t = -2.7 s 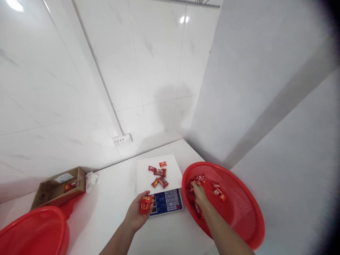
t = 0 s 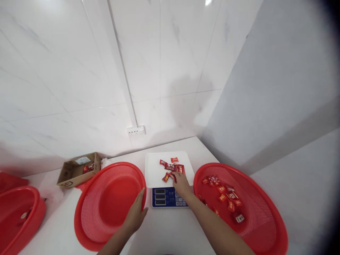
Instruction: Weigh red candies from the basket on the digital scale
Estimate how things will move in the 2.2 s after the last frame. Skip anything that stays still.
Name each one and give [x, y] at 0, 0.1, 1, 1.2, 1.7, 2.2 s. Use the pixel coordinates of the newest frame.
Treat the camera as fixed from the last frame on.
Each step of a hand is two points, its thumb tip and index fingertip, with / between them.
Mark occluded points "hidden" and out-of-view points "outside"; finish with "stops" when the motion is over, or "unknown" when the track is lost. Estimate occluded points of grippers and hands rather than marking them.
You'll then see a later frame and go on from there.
red plastic mesh basket: [110, 205] [111, 203] [111, 181] stops
bunch of red wrapped candies: [174, 171] [174, 171] [172, 166] [172, 166] [137, 171] [119, 196]
right hand: [175, 181]/[171, 172] [171, 179]/[168, 171] [167, 169]/[166, 164] [169, 166]/[168, 164] [137, 165]/[134, 163] [165, 166]/[162, 164]

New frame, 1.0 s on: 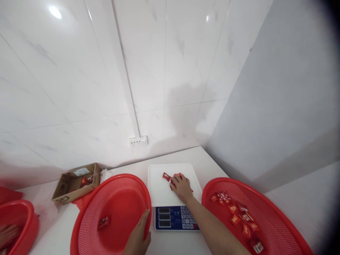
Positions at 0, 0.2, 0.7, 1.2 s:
red plastic mesh basket: [112, 220] [111, 218] [116, 213] [114, 216]
bunch of red wrapped candies: [177, 181] [176, 180] [139, 187] [119, 217]
right hand: [171, 184]/[170, 178] [173, 181]/[172, 178] [140, 181]/[137, 178] [169, 181]/[166, 178]

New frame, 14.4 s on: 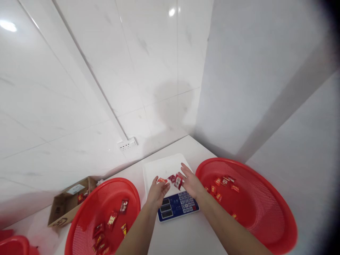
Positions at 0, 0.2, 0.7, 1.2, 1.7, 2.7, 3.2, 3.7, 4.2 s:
red candy with white label: [178, 182] [174, 189] stops
small red candy: hidden hidden hidden hidden hidden [192, 243] [193, 246] [168, 180] [164, 169]
small red candy: hidden hidden hidden hidden hidden [159, 198] [160, 237] [169, 235] [188, 240]
small red candy: hidden hidden hidden hidden hidden hidden [157, 246] [167, 247] outside
left hand: [166, 181]/[158, 176] [164, 181]/[156, 177] [175, 219]/[173, 216] [178, 229]/[176, 225] [182, 218]/[182, 216] [158, 192]/[157, 190] [158, 230]/[157, 228] [169, 234]/[165, 226] [178, 244]/[172, 232]
right hand: [182, 168]/[181, 163] [188, 166]/[187, 161] [220, 199]/[222, 190] [209, 200]/[204, 189] [218, 185]/[216, 185] [178, 185]/[176, 176] [197, 248]/[191, 249] [179, 201]/[175, 191] [185, 238]/[184, 234]

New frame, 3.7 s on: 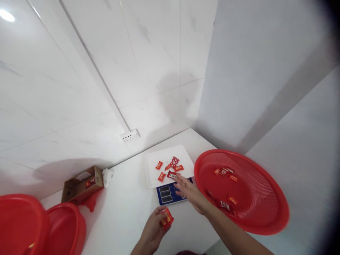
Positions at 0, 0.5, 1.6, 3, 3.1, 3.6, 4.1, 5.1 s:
small red candy: [168, 167] [163, 156] stops
small red candy: [168, 215] [184, 217] [167, 159] stops
small red candy: [166, 224] [172, 232] [186, 252] [181, 240] [181, 240] [182, 237] [181, 233] [192, 242]
dark red and white candy: hidden hidden hidden hidden [226, 193] [235, 180] [170, 168] [170, 168]
left hand: [168, 213]/[165, 207] [175, 222]/[171, 213] outside/[191, 241] [184, 240]/[180, 244] [184, 239]/[180, 244] [184, 234]/[181, 240] [183, 232]/[181, 236] [197, 244]/[193, 254]
right hand: [177, 185]/[174, 177] [182, 217]/[181, 214] [195, 248]/[196, 254] [226, 202]/[226, 204] [226, 197]/[225, 198] [237, 181]/[240, 183] [187, 172]/[188, 163] [191, 236]/[199, 249]

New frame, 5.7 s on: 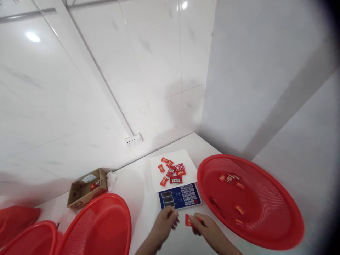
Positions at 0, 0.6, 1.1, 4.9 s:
small red candy: [189, 220] [198, 204] [198, 204] hidden
left hand: [177, 211]/[177, 218] [163, 180]/[163, 174] [180, 180]/[177, 166] [153, 173]/[154, 166]
right hand: [189, 213]/[195, 230] [199, 199]/[204, 215] [198, 200]/[201, 214] unknown

